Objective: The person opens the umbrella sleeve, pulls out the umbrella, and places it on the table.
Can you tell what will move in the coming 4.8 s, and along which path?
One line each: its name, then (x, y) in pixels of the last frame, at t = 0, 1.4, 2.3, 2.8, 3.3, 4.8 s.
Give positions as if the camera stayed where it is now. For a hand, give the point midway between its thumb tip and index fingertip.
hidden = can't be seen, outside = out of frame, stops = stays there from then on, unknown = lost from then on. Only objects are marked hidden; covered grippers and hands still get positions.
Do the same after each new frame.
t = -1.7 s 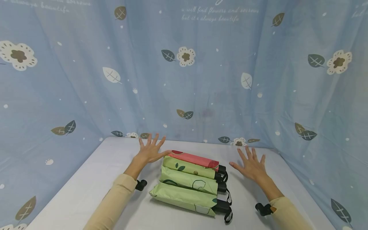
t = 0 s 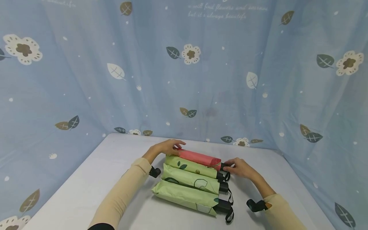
red umbrella sleeve: (199, 158) (199, 157) (202, 150) (202, 149) (200, 149) (200, 152)
black and red folded umbrella: (225, 167) (225, 162) (228, 155) stops
right hand: (223, 168) (221, 165) (223, 155) (224, 154) (227, 156) (226, 159)

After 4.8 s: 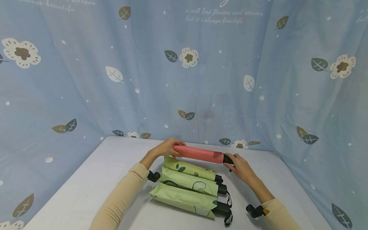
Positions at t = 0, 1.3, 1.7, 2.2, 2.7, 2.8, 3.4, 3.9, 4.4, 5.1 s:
red umbrella sleeve: (198, 154) (198, 153) (194, 152) (191, 151) (190, 152) (189, 152) (187, 155) stops
black and red folded umbrella: (228, 159) (232, 156) (232, 157) (233, 156) (238, 159) (239, 159) (240, 162) (240, 163) (240, 165) (240, 167)
left hand: (183, 153) (180, 151) (176, 149) (173, 148) (171, 149) (170, 149) (169, 151) (170, 151) (168, 150) (165, 150)
right hand: (224, 161) (235, 159) (241, 159) (248, 161) (256, 164) (257, 164) (261, 167) (260, 168) (259, 170) (259, 172)

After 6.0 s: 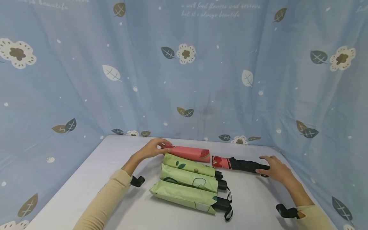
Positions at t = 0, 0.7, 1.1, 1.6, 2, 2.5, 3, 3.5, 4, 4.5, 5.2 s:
black and red folded umbrella: (240, 165) (253, 167) stops
green leaf-print umbrella sleeve: (189, 167) (189, 167) (189, 167) (189, 167) (189, 168) (189, 168) (190, 167) (190, 159) (189, 157) (192, 158) (192, 159)
black folded umbrella with yellow-orange tip: (219, 174) (219, 174) (219, 174) (219, 174) (219, 174) (219, 173) (219, 173) (220, 163) (221, 162) (224, 162) (224, 162)
left hand: (169, 150) (173, 153) (174, 156) (174, 161) (173, 163) (173, 166) (173, 166) (172, 156) (172, 153) (177, 156) (175, 158)
right hand: (259, 166) (247, 161) (234, 165) (224, 171) (218, 174) (217, 175) (217, 174) (217, 165) stops

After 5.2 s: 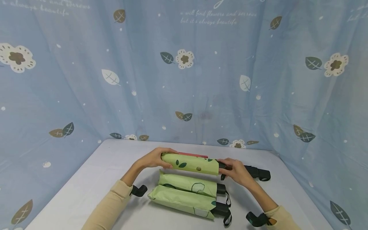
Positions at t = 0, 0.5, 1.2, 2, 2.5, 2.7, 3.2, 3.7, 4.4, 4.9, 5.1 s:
black folded umbrella with yellow-orange tip: (223, 167) (225, 168) (225, 169) (225, 169) (225, 170) (225, 169) (227, 169) (229, 169) (232, 170) (236, 173) (236, 174)
left hand: (174, 162) (173, 162) (172, 163) (172, 161) (173, 161) (173, 161) (173, 160) (171, 161) (166, 161) (164, 161) (162, 161)
right hand: (216, 167) (220, 169) (218, 170) (217, 171) (217, 171) (217, 171) (221, 169) (228, 171) (240, 174) (248, 177) (249, 179)

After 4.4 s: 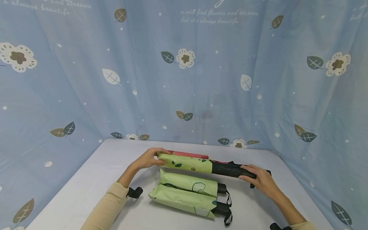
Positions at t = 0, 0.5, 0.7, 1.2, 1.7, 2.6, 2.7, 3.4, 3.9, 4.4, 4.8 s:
black folded umbrella with yellow-orange tip: (232, 170) (235, 172) (235, 173) (238, 176) stops
left hand: (167, 160) (165, 161) (163, 160) (162, 161) (162, 161) (162, 160) (162, 159) (168, 162) (171, 174) (174, 181) (173, 182)
right hand: (240, 174) (249, 177) (250, 178) (255, 180) (258, 179) (260, 178) (259, 177) (249, 177) (239, 178) (228, 182) (224, 186)

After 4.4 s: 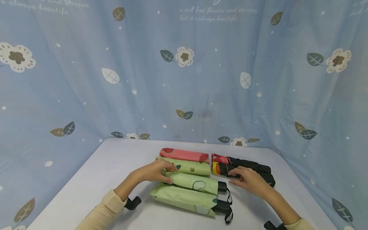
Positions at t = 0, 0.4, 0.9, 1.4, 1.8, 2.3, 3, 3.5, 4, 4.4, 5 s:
umbrella in light green circle-print sleeve: (192, 183) (192, 183) (192, 183) (192, 182) (192, 182) (192, 174) (191, 168) (192, 170) (189, 169) (189, 171) (191, 173)
left hand: (174, 179) (173, 181) (173, 181) (172, 182) (173, 181) (171, 172) (171, 167) (174, 171) (170, 170) (171, 171) (173, 172)
right hand: (229, 181) (224, 184) (220, 186) (219, 189) (219, 189) (218, 178) (219, 174) (219, 174) (222, 176) (221, 177) (216, 180)

